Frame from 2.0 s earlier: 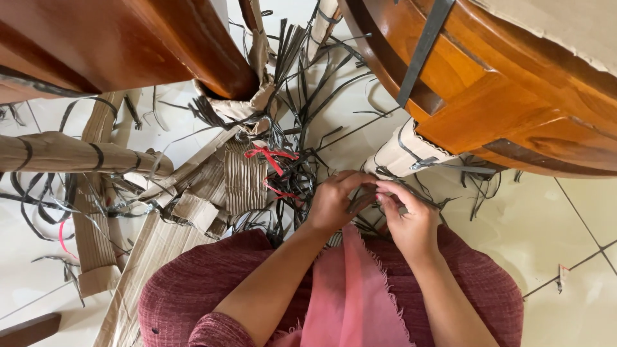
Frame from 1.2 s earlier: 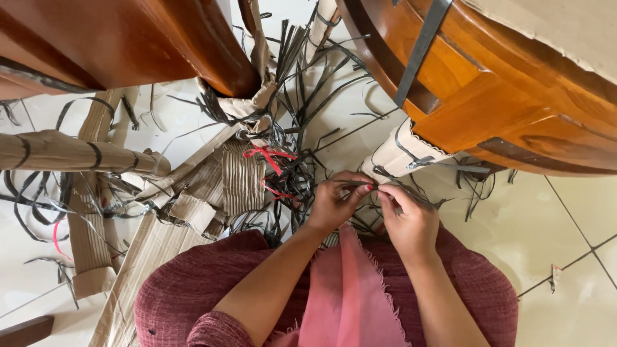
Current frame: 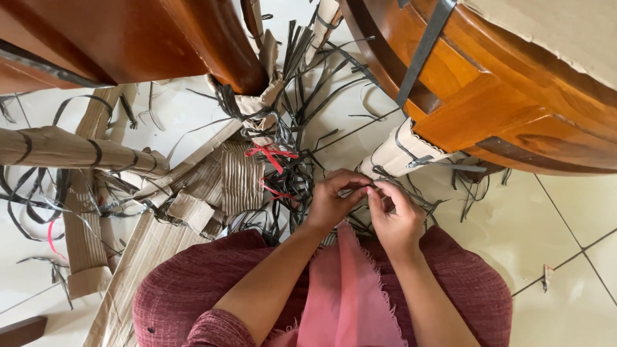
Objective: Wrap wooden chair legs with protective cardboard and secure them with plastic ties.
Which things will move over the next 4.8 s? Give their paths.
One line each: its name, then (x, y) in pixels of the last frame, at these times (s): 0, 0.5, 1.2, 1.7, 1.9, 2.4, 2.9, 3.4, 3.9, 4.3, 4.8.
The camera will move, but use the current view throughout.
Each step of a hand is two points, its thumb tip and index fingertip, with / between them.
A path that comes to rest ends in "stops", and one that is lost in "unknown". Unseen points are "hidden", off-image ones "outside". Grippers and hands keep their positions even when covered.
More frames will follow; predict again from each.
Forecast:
right hand: (372, 188)/(376, 184) (376, 187)/(381, 184) (390, 185)/(381, 179) (373, 190)/(364, 180) (372, 188)/(371, 184) (379, 190)/(380, 185) (374, 193)/(365, 178) (370, 191)/(373, 184) (377, 190)/(377, 192) (375, 193)/(375, 194) (367, 196)/(368, 197)

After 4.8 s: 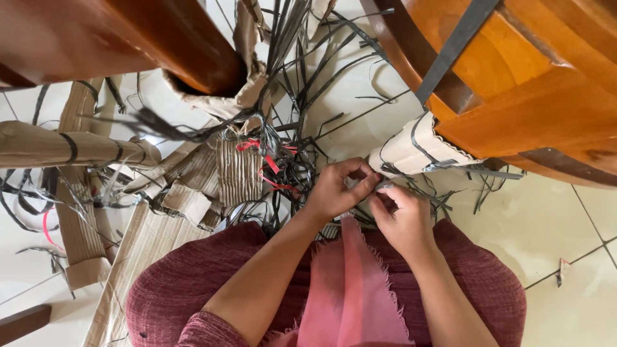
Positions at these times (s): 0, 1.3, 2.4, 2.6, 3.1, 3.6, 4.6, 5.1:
thin black plastic tie: (380, 185) (373, 185) (377, 187) (378, 187) (375, 199) (372, 199) (349, 178) (367, 227)
left hand: (375, 176)/(375, 179) (355, 182)/(358, 164) (376, 189)/(360, 197) (365, 222)/(357, 227) (359, 234)/(360, 237) (371, 181)/(360, 179) (327, 177)/(336, 180) (343, 231)/(359, 243)
right hand: (374, 192)/(375, 194) (386, 190)/(385, 192) (386, 188)/(387, 203) (400, 182)/(402, 195) (393, 195)/(389, 195) (368, 228)/(365, 229) (363, 209)/(361, 190) (363, 232)/(361, 228)

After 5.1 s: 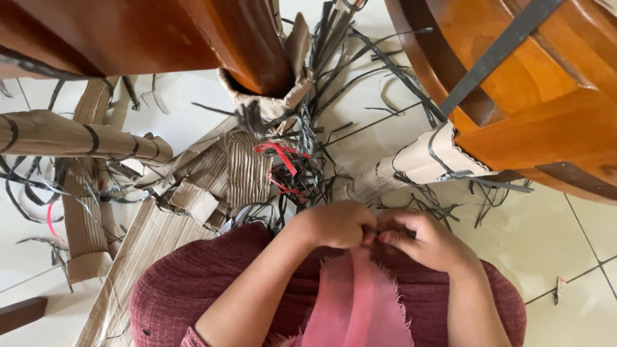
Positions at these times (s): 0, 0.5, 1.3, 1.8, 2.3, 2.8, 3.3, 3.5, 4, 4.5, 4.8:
thin black plastic tie: (375, 233) (377, 190) (373, 184) (389, 205) (384, 210) (388, 201) (383, 201) (383, 202) (387, 206) (375, 186) (381, 186)
left hand: (352, 236)/(366, 249) (355, 157)/(354, 139) (348, 189)/(355, 184) (376, 208)/(387, 213) (379, 203)/(395, 200) (385, 199)/(387, 194) (381, 215)/(382, 215) (383, 214)/(382, 215) (378, 207)/(376, 207) (345, 157)/(353, 173) (368, 174)/(370, 188)
right hand: (372, 237)/(369, 234) (438, 175)/(442, 174) (397, 176)/(398, 168) (400, 229)/(394, 224) (388, 216)/(389, 206) (387, 206)/(386, 201) (388, 207)/(384, 202) (383, 210)/(386, 207) (406, 201)/(393, 214) (424, 181)/(414, 182) (426, 177)/(418, 178)

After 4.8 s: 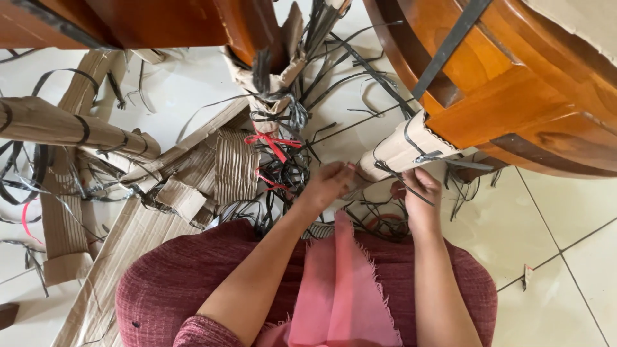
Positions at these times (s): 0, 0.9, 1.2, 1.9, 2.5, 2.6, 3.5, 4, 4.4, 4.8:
thin black plastic tie: (363, 179) (373, 192) (370, 195) stops
left hand: (352, 167)/(354, 181) (364, 185)/(366, 184) (368, 189)/(366, 186) stops
right hand: (405, 170)/(398, 172) (381, 191)/(381, 199) (371, 198)/(370, 204) (369, 202)/(369, 206) (363, 204)/(363, 207) stops

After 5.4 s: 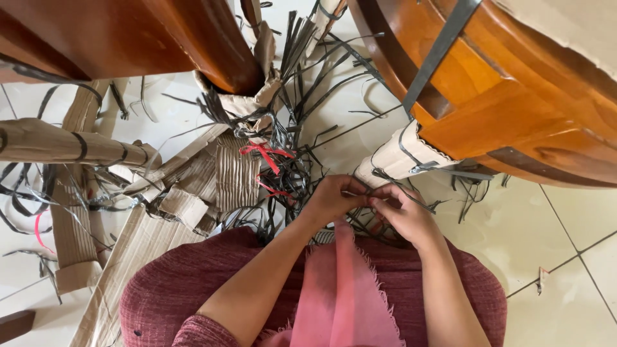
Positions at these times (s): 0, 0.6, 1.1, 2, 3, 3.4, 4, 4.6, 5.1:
left hand: (371, 199)/(366, 190) (370, 205)/(365, 190) (366, 192)/(365, 188) (364, 190)/(363, 189) (365, 192)/(361, 190) (365, 192)/(359, 189) (358, 197)/(354, 193) (347, 204)/(356, 203) (353, 205)/(359, 201)
right hand: (375, 202)/(374, 195) (368, 198)/(371, 198) (367, 200)/(371, 194) (366, 203)/(373, 197) (368, 203)/(375, 198) (366, 203)/(372, 196) (361, 207)/(370, 206) (362, 205)/(376, 211) (357, 201)/(371, 210)

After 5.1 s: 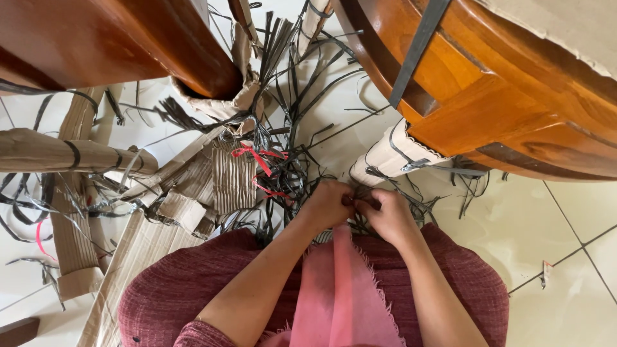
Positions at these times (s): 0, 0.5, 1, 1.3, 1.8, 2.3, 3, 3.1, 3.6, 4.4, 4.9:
left hand: (349, 204)/(356, 200) (359, 194)/(359, 191) (364, 199)/(363, 196) (361, 199)/(359, 201) (363, 206)/(352, 210) (366, 189)/(364, 194) (352, 179)/(359, 192) (349, 178)/(360, 186) (364, 190)/(364, 184) (355, 186)/(354, 186) (364, 190)/(355, 191)
right hand: (353, 201)/(367, 209) (359, 205)/(362, 204) (357, 215)/(358, 208) (372, 189)/(370, 196) (357, 195)/(361, 203) (369, 208)/(362, 197) (378, 201)/(375, 199) (378, 201)/(376, 197) (362, 205)/(366, 194) (361, 194)/(367, 189) (363, 196)/(363, 191)

